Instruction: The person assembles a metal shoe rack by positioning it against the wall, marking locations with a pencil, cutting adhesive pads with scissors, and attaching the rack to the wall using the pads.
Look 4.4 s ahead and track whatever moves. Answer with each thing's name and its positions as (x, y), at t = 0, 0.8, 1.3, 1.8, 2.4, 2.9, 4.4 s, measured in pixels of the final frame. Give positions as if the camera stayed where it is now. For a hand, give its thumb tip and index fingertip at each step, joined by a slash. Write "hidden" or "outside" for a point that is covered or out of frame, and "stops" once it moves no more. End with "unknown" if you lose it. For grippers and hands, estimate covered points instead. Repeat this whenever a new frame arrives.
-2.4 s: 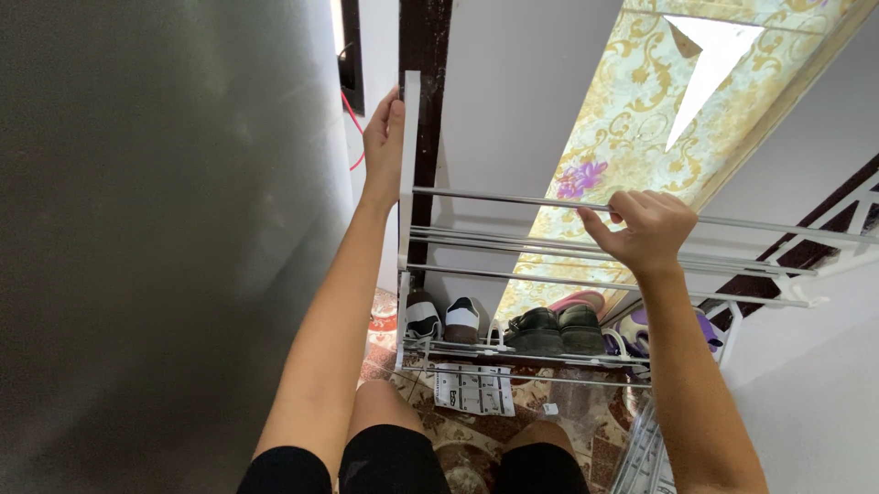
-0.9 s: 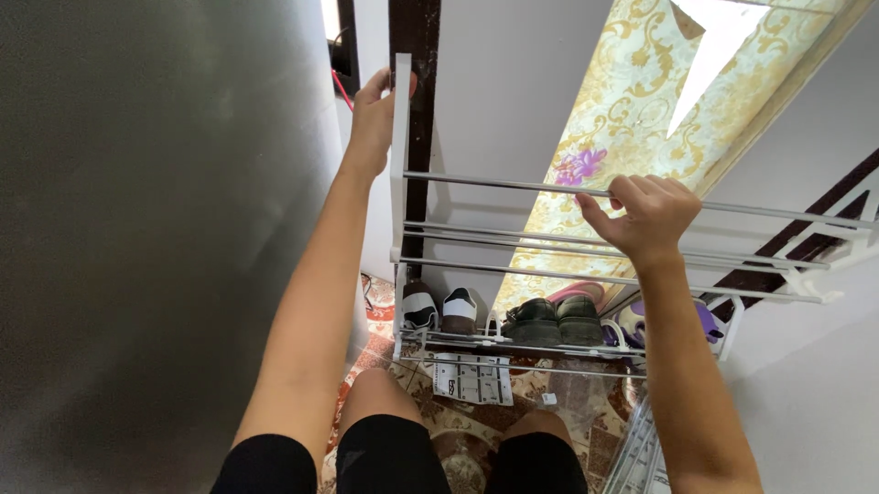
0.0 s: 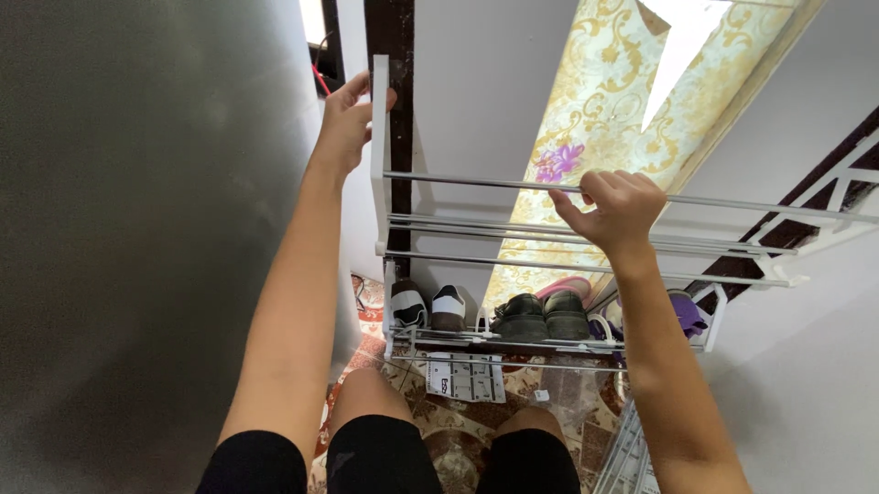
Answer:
white shoe rack with metal rods: (577, 222) (572, 222) (577, 224) (580, 227) (625, 232) (598, 231) (586, 231)
left hand: (391, 99)/(389, 74) (366, 86)/(360, 71) (537, 210)/(555, 174) (538, 191)/(534, 193) (540, 185)/(542, 194) (603, 288)/(638, 263) (596, 283)/(623, 276)
right hand: (549, 184)/(590, 206) (544, 190)/(583, 208) (562, 189)/(577, 199) (739, 203)/(760, 189) outside outside/(876, 221) outside/(869, 217)

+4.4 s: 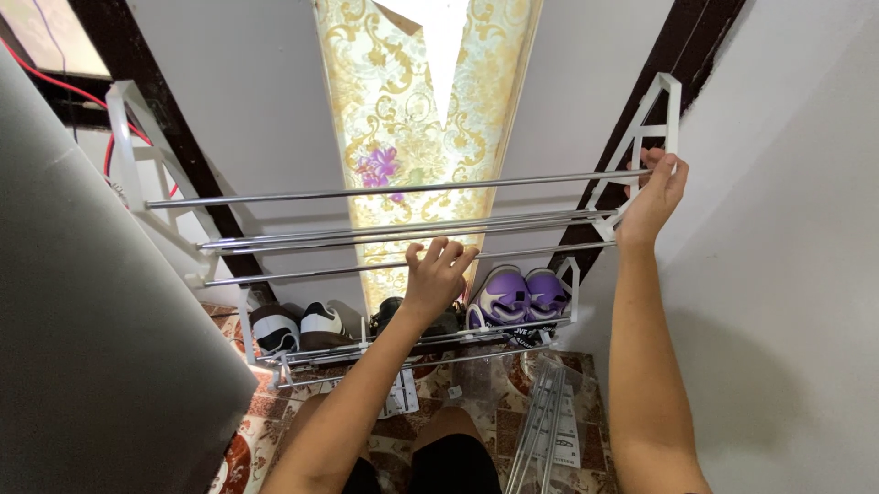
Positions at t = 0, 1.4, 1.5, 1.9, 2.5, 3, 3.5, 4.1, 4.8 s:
white shoe rack with metal rods: (409, 220) (365, 254) stops
clear plastic bag: (477, 380) (477, 380) (477, 380) (477, 380) (482, 410) (563, 427) (550, 409) stops
left hand: (453, 263)/(473, 251) (454, 332)/(469, 310) (455, 353)/(470, 332) (412, 419)/(419, 403) (357, 445)/(338, 440) outside/(426, 478) (410, 493)/(412, 472) (413, 472)/(408, 465) (399, 415)/(410, 417)
right hand: (672, 156)/(653, 155) (645, 263)/(650, 255) (631, 303)/(631, 295) (542, 440)/(540, 433) (536, 476)/(534, 467) outside (461, 411)/(454, 393) (459, 435)/(459, 429) (418, 413)/(414, 415)

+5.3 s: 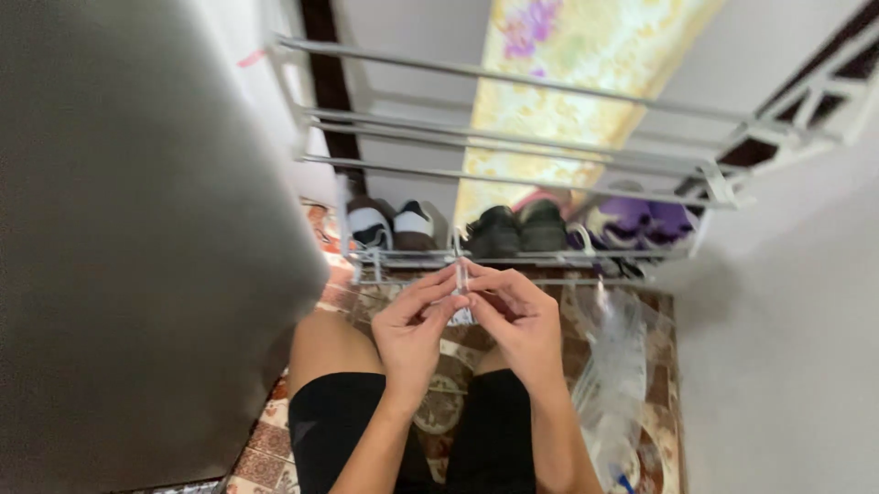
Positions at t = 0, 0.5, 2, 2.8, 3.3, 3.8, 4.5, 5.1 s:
clear adhesive hook pad: (461, 279) (415, 272) (562, 310) (547, 306) stops
left hand: (461, 297)/(457, 277) (412, 295)/(407, 277) (552, 322)/(552, 307) (544, 327)/(538, 309) (540, 322)/(537, 308) (533, 326)/(531, 315) stops
right hand: (473, 301)/(472, 284) (427, 295)/(423, 279) (566, 331)/(568, 318) (553, 328)/(556, 314) (549, 327)/(552, 312) stops

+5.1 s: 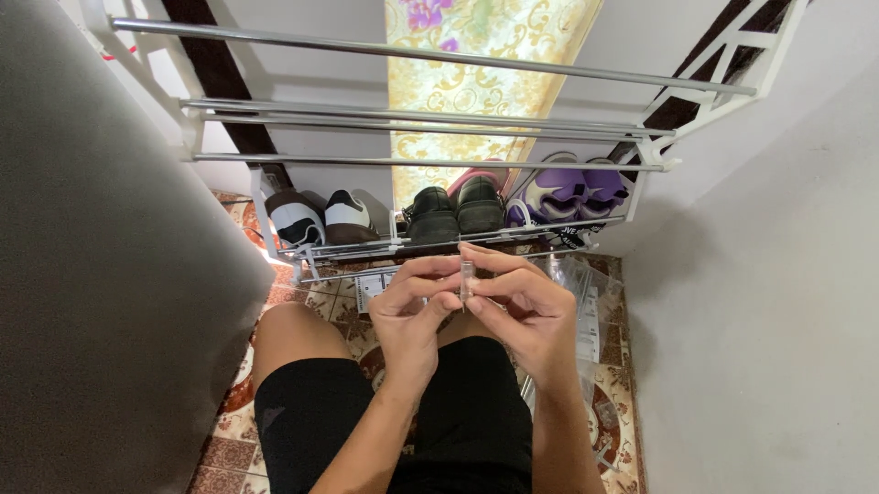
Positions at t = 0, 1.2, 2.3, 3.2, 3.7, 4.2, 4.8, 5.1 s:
clear adhesive hook pad: (467, 279) (468, 270) (384, 309) (619, 372) (652, 399) (633, 356) (420, 244) (317, 253)
blue-handled scissors: (597, 454) (597, 454) (597, 454) (597, 454) (591, 466) (646, 454) (498, 322) (440, 321)
left hand: (462, 299)/(459, 285) (438, 272)/(441, 270) (364, 292)/(392, 305) (620, 393)/(617, 388) (651, 407)/(647, 404) (631, 365)/(634, 364) (484, 312)/(415, 251) (412, 321)/(320, 263)
right hand: (471, 299)/(472, 286) (478, 289)/(476, 277) (404, 324)/(404, 311) (697, 451)/(697, 442) (583, 485)/(598, 488) (652, 469)/(662, 469) (516, 344)/(514, 333) (428, 359)/(462, 344)

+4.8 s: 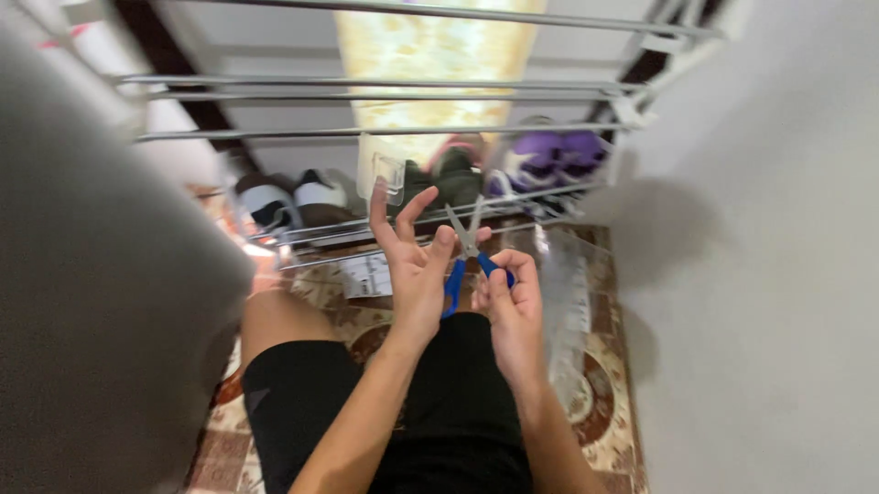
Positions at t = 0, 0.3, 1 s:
clear adhesive hook pad: (382, 170) (281, 177) (317, 200)
blue-handled scissors: (470, 252) (410, 251) (417, 274)
left hand: (445, 229)/(381, 182) (375, 235)/(287, 191) (294, 223)/(301, 210)
right hand: (488, 272)/(487, 263) (403, 288)/(434, 271) (395, 327)/(407, 323)

